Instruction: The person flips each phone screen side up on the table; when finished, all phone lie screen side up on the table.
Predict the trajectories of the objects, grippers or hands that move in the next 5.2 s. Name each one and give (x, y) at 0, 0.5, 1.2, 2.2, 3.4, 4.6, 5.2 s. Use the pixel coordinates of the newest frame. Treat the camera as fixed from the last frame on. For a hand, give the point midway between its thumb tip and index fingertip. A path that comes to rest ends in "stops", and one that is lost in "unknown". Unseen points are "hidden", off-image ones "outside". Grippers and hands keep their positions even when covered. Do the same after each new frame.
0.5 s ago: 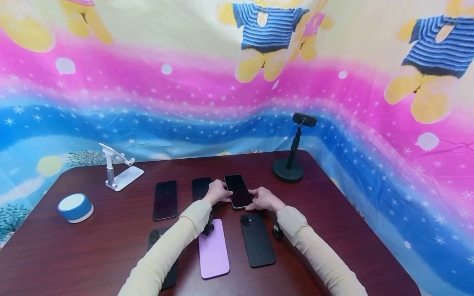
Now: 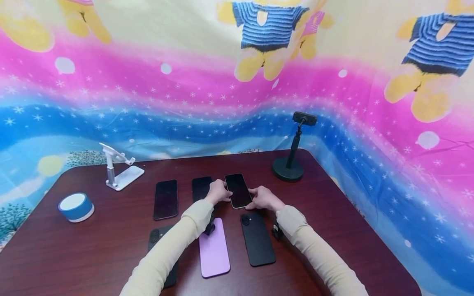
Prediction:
left hand: (228, 191) (226, 189) (226, 200) (234, 220) (238, 222) (242, 215) (242, 217)
right hand: (242, 198) (243, 197) (243, 198) (257, 218) (262, 255) (254, 249) (247, 255)

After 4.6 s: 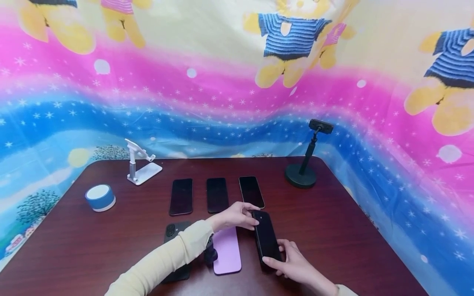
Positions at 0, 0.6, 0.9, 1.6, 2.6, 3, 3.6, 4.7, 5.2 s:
left hand: (256, 217) (256, 219) (256, 218) (263, 218) (248, 218) (246, 221) (247, 222) (245, 221) (233, 220)
right hand: (267, 250) (260, 255) (256, 257) (259, 233) (267, 224) (265, 226) (266, 226) (266, 224) (263, 223)

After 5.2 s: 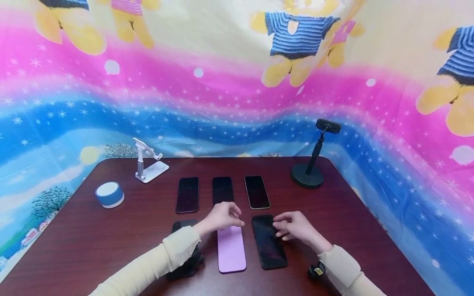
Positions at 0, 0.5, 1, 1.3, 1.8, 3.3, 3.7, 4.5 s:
left hand: (238, 219) (220, 220) (219, 223) (219, 224) (218, 224) (227, 218) (224, 222) (230, 221)
right hand: (268, 223) (242, 256) (240, 261) (240, 261) (236, 261) (226, 262) (226, 264) (226, 241)

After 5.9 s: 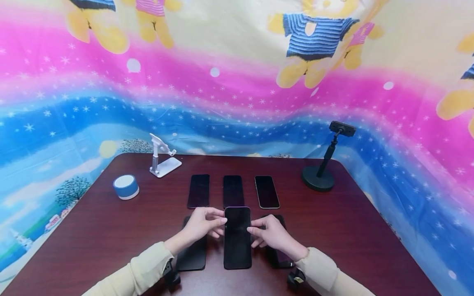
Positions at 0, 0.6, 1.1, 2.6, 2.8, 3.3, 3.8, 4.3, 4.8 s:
left hand: (223, 217) (221, 222) (220, 227) (222, 227) (221, 227) (218, 223) (206, 216) (187, 218) (189, 218)
right hand: (243, 226) (242, 228) (242, 232) (239, 231) (239, 231) (242, 227) (207, 257) (200, 261) (196, 259)

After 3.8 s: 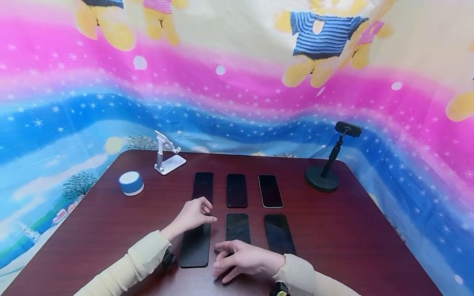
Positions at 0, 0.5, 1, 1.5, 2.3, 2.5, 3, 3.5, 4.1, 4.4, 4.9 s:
left hand: (210, 214) (191, 215) (193, 216) (194, 216) (196, 212) (196, 212) (203, 211) (202, 210) (202, 211) (201, 209) (189, 216)
right hand: (210, 255) (203, 258) (200, 257) (199, 256) (198, 255) (196, 253) (192, 254) (191, 255) (192, 246) (193, 236) (197, 234)

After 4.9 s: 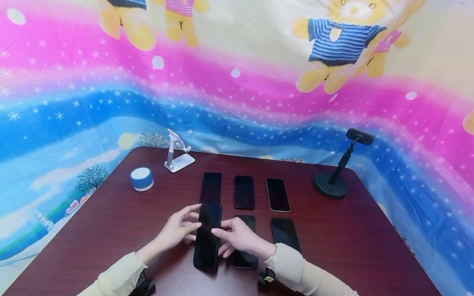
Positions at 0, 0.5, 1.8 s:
left hand: (198, 215) (191, 218) (190, 226)

